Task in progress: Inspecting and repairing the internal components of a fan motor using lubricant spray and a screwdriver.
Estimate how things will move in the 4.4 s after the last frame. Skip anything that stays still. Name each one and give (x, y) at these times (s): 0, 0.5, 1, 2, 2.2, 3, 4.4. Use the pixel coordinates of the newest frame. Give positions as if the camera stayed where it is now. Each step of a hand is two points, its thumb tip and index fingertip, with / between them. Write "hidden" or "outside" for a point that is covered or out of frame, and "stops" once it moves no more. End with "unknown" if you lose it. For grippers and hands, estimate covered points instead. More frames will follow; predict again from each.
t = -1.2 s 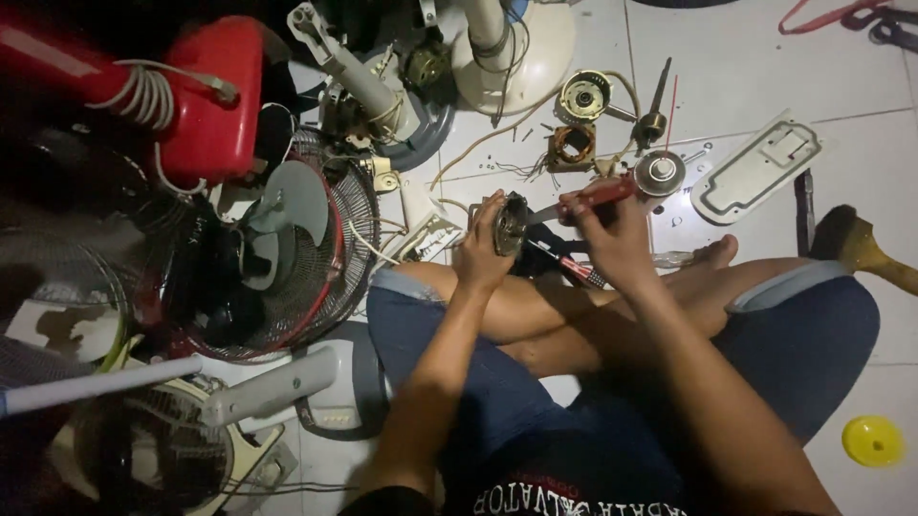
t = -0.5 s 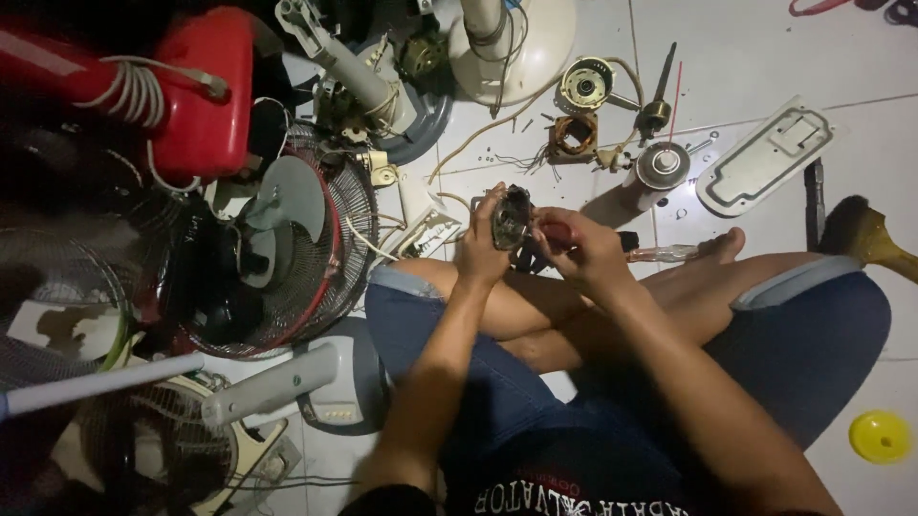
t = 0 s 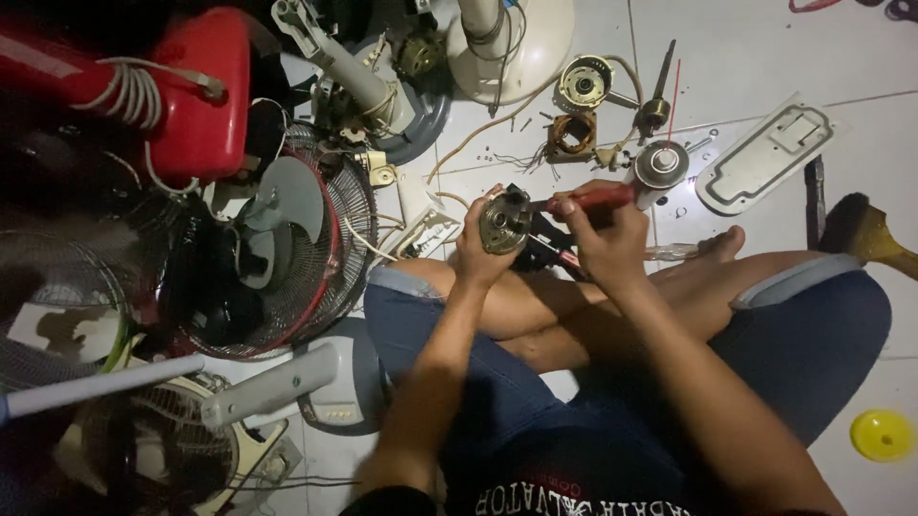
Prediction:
round metal motor end cover: (505, 222) (490, 218) (481, 222) (480, 205) (473, 207) (473, 207) (466, 203)
red-handled bladed tool: (581, 202) (553, 245) (547, 222) stops
lubricant spray can with red straw: (645, 178) (645, 178) (633, 172) (544, 246) (528, 243) (508, 260) (508, 259)
left hand: (523, 226)/(489, 195) (520, 227)/(471, 190) (516, 230)/(458, 194) (500, 220)/(458, 171) (464, 214)/(460, 172) (454, 214)/(460, 190) (453, 211)/(455, 167)
right hand: (560, 202)/(573, 194) (570, 244)/(563, 234) (609, 177)/(674, 138) (527, 259)/(552, 184) (521, 276)/(522, 198) (504, 290)/(492, 221) (506, 279)/(493, 225)

